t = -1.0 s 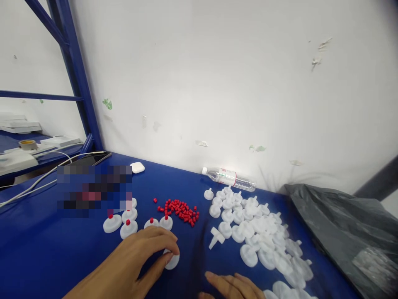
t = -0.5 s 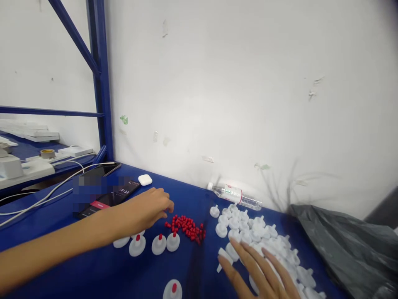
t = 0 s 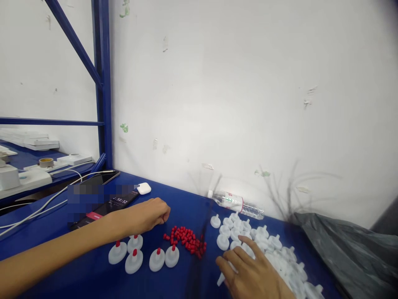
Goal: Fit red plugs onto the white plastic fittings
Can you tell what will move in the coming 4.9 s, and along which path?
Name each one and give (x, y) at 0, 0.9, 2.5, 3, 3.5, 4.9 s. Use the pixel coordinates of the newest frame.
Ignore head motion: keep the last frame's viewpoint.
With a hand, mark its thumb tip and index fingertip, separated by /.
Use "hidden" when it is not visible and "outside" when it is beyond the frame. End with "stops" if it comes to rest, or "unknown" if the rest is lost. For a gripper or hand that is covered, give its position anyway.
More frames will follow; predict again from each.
white plastic fitting: (225, 272) (199, 282) (193, 289) (197, 280) (165, 255) (165, 255)
left hand: (166, 227)/(166, 220) (197, 229)/(206, 233) outside/(217, 273) (169, 265)/(180, 269) (165, 217)/(173, 223) unknown
right hand: (230, 262)/(220, 265) (205, 280)/(197, 272) unknown

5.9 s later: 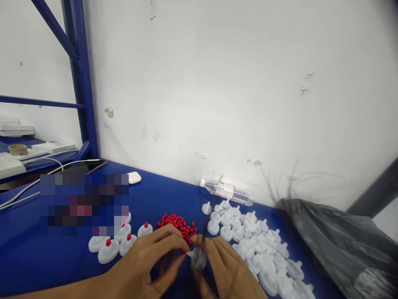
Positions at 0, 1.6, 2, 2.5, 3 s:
white plastic fitting: (198, 258) (165, 196) (153, 206) stops
white plastic fitting: hidden (210, 230) (210, 230) (209, 243) (204, 251)
left hand: (181, 257)/(189, 257) (177, 200)/(174, 200) (158, 198)/(157, 203) (161, 217)/(159, 217) (159, 226)/(157, 225)
right hand: (203, 264)/(190, 241) (215, 241)/(207, 216) (214, 242)/(204, 228) (214, 246)/(204, 241) (212, 251)/(201, 250)

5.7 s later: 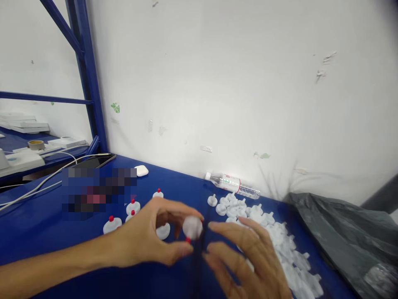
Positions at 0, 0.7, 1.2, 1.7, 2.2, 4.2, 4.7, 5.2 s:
white plastic fitting: (192, 228) (161, 201) (159, 205) stops
white plastic fitting: hidden (222, 234) (216, 239) (214, 241) (212, 243) (198, 262) (193, 236) (171, 199)
left hand: (190, 253)/(197, 229) (166, 196)/(166, 202) (166, 202)/(168, 209) (168, 205)/(172, 210) (166, 208)/(167, 214) unknown

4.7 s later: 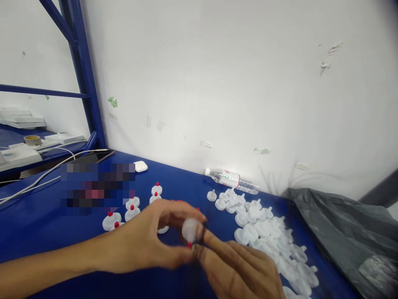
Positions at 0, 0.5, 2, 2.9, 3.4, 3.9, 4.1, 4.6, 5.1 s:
white plastic fitting: (192, 230) (169, 194) (166, 196) stops
white plastic fitting: hidden hidden (217, 215) (213, 224) (202, 240) (196, 249) (191, 270) (173, 183) hidden
left hand: (196, 261)/(200, 232) (175, 188)/(176, 192) (168, 200)/(170, 205) (182, 203)/(191, 204) (189, 232)/(199, 241) unknown
right hand: (208, 262)/(186, 254) (216, 231)/(205, 222) (217, 224)/(208, 206) (214, 228)/(207, 214) (204, 245)/(195, 231) (211, 261)/(195, 258) (207, 270)/(185, 267) (218, 242)/(199, 236) (214, 236)/(196, 231)

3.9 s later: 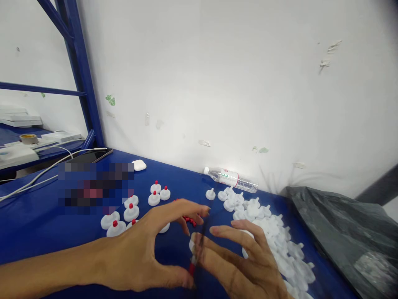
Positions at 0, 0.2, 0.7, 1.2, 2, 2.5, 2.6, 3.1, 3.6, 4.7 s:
white plastic fitting: (195, 247) (189, 268) (172, 182) hidden hidden hidden hidden hidden (143, 186) (143, 186)
white plastic fitting: hidden hidden hidden hidden hidden hidden hidden (218, 220) (212, 223) (194, 243)
right hand: (210, 258)/(193, 256) (205, 268)/(184, 265) (217, 240)/(198, 234) (213, 234)/(195, 229) (214, 223)/(208, 210) (220, 219)/(218, 205) (223, 218)/(222, 204) (218, 221)/(216, 208) (214, 227)/(206, 215) (208, 254)/(193, 244)

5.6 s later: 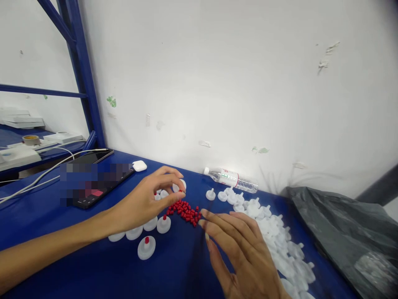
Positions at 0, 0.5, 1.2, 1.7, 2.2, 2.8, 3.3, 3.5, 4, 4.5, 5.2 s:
white plastic fitting: (179, 186) (171, 196) (169, 195) (165, 199) stops
white plastic fitting: hidden hidden hidden hidden (228, 221) (224, 224) (221, 225) (216, 226) (212, 227) (209, 233) (205, 241)
left hand: (185, 194)/(184, 197) (174, 189)/(177, 192) (169, 186)/(172, 191) (163, 191)/(169, 195) (174, 208)/(174, 214) (170, 211)/(162, 217) (164, 210)/(162, 217) (164, 210)/(164, 217) (173, 201)/(180, 207) (185, 260)/(201, 270) (183, 246)/(205, 250)
right hand: (215, 236)/(198, 225) (213, 237)/(195, 224) (214, 232)/(198, 218) (224, 224)/(225, 207) (235, 223)/(222, 213) (232, 224)/(219, 215) (226, 225)/(214, 211) (223, 228)/(210, 209) (214, 229)/(206, 208) (211, 231)/(201, 209) (205, 241)/(193, 217)

